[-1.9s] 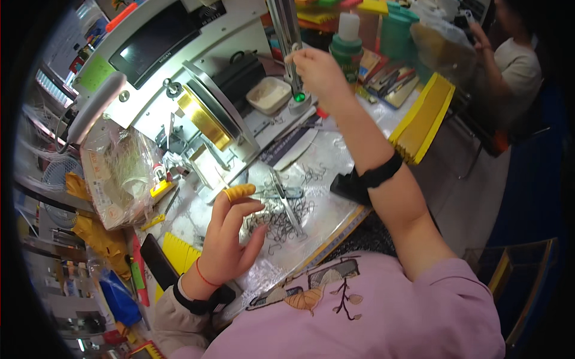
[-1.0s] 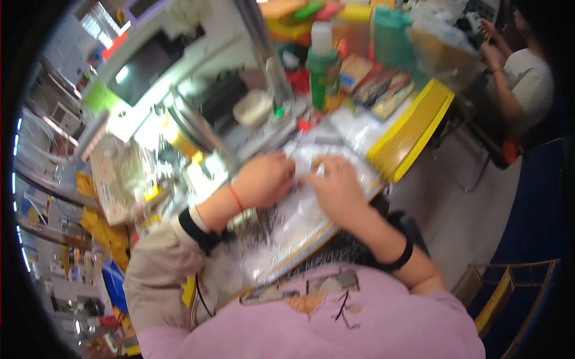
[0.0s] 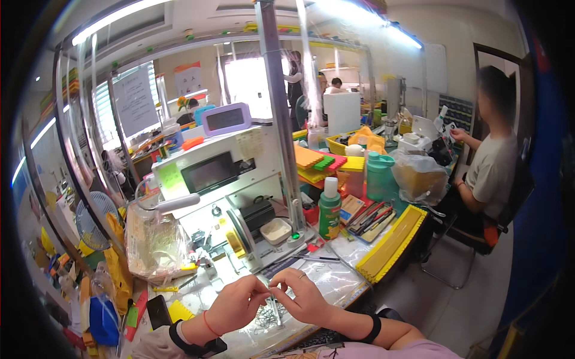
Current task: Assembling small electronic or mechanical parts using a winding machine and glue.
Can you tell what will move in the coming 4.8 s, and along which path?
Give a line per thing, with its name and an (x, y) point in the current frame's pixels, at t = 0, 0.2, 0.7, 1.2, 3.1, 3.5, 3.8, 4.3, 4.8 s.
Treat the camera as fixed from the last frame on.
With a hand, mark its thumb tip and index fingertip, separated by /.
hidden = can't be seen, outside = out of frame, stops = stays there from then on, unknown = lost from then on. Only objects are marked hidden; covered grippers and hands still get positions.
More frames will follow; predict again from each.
left hand: (268, 297)/(263, 293) (256, 306)/(252, 297) unknown
right hand: (274, 291)/(274, 286) (264, 295)/(265, 291) (448, 183)/(425, 138) (538, 89)/(497, 17) unknown

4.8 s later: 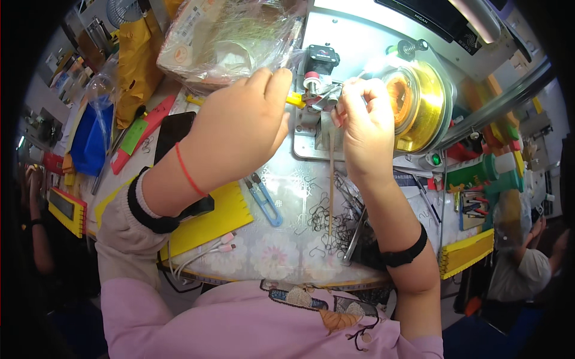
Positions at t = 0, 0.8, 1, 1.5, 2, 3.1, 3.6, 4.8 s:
left hand: (274, 113)/(283, 76) (300, 111)/(330, 69) (310, 107)/(332, 90) (319, 109)/(332, 98) (273, 137)/(260, 95) (256, 110)/(256, 102) (271, 147)/(264, 119) (277, 87)/(295, 78)
right hand: (343, 86)/(349, 93) (341, 84)/(343, 91) (340, 86)/(341, 93) (337, 85)/(337, 94) (337, 85)/(339, 94) (330, 89)/(336, 92) (348, 170)/(351, 142) (455, 122)/(452, 110)

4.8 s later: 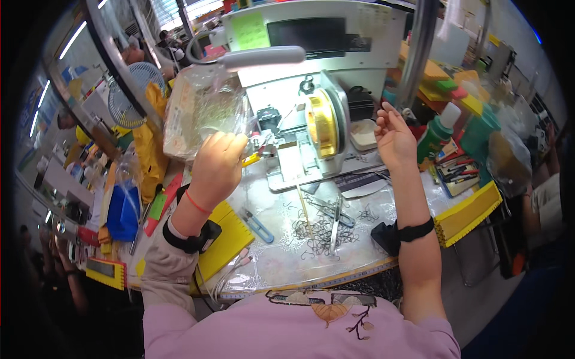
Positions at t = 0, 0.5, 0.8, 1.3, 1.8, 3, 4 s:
thin wooden stick: (302, 199) (302, 199) (302, 199) (302, 199) (302, 199) (317, 183) (294, 205)
left hand: (238, 151)/(245, 142) (243, 151)/(251, 142) (247, 158)/(252, 152) (305, 85)/(311, 81) (281, 134)/(288, 139) (260, 106)/(268, 102) (273, 156)/(274, 158)
right hand: (392, 112)/(385, 104) (405, 116)/(399, 112) (312, 163)/(312, 143) (286, 140)/(286, 146) (283, 137)/(282, 140) (309, 189)/(305, 178) (373, 196)/(371, 191)

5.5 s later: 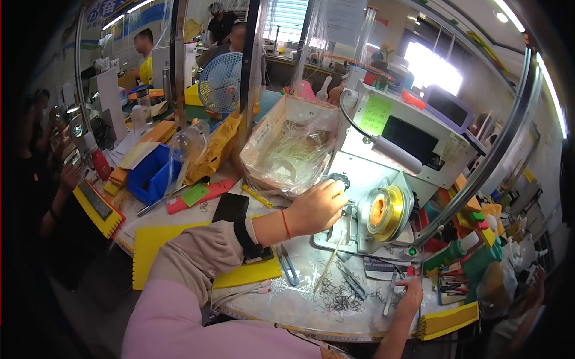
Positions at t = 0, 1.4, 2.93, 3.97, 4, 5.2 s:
slim metal utility knife: (390, 294) (397, 279) stops
gray-blue thread snips: (352, 281) (382, 282) (392, 301) (364, 288) (362, 284) (353, 224)
left hand: (340, 209)/(343, 203) (335, 207)/(341, 200) (335, 204)/(343, 199) (326, 204)/(326, 203) (328, 200)/(329, 199) (341, 209)/(342, 207)
right hand: (418, 279)/(400, 285) (376, 288)/(381, 281) (381, 292)/(377, 293) (346, 290)/(339, 291) (342, 284)/(335, 286) (351, 214)/(338, 224)

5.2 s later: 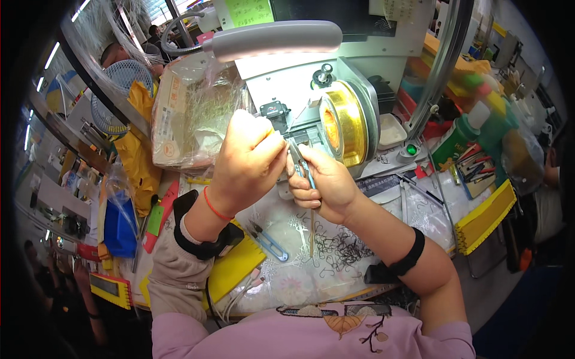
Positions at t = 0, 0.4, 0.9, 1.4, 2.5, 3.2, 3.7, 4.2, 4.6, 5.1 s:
white glue bottle: (478, 115) (478, 115) (478, 115) (478, 115) (478, 115) (478, 115) (481, 112) (396, 161) (382, 168) (379, 164)
gray-blue thread snips: (302, 165) (301, 162) (303, 172) (318, 140) (317, 152) (317, 182) (350, 212) stops
left hand: (282, 150)/(277, 149) (253, 125)/(253, 109) (177, 102)/(180, 88) (276, 143)/(268, 134) (292, 160)/(283, 160) (291, 159)/(286, 158) (301, 186)/(300, 184) (303, 176)/(302, 175) (301, 179)/(305, 179) (305, 174)/(305, 176)
right hand: (302, 145)/(290, 168) (303, 146)/(294, 171) (288, 182)/(291, 186) (297, 139)/(297, 140) (306, 157)/(303, 162) (311, 195)/(310, 169) (469, 108)/(483, 108) (364, 155)/(377, 126) (379, 156)/(358, 154) (382, 149)/(362, 148)

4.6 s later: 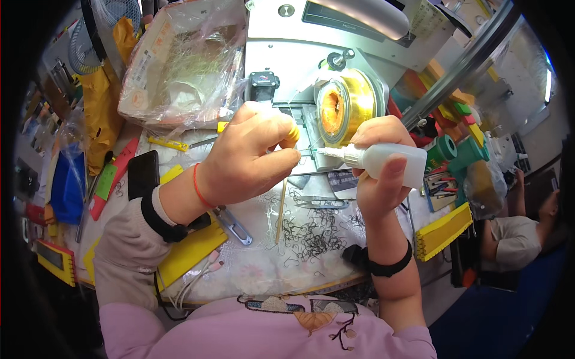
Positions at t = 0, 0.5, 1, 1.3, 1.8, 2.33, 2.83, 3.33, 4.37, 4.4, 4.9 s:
white glue bottle: (391, 163) (388, 159) (488, 151) (458, 138) (458, 138) (458, 138) (458, 138) (458, 138) (458, 138) (458, 138) hidden
slim metal utility knife: (379, 208) (379, 208) (379, 208) (379, 208) (388, 213) (384, 177) (372, 193) (378, 194) (361, 217) stops
left hand: (284, 159)/(293, 159) (290, 154)/(293, 155) (283, 156)/(288, 157) (284, 160)/(285, 160) (298, 181)/(298, 179) (295, 165)/(296, 162) (298, 165)/(297, 164) (297, 158)/(297, 157) (329, 118)/(328, 104) (342, 125)/(341, 114) (346, 167)/(342, 164)
right hand: (391, 151)/(359, 145) (395, 145)/(363, 140) (501, 146)/(492, 145) (454, 151)/(466, 148) (393, 222)/(396, 213) (375, 180)/(378, 182) (343, 171)/(354, 164) (351, 179)/(360, 180) (380, 114)/(386, 106) (384, 120)/(390, 113) (449, 156)/(447, 140)

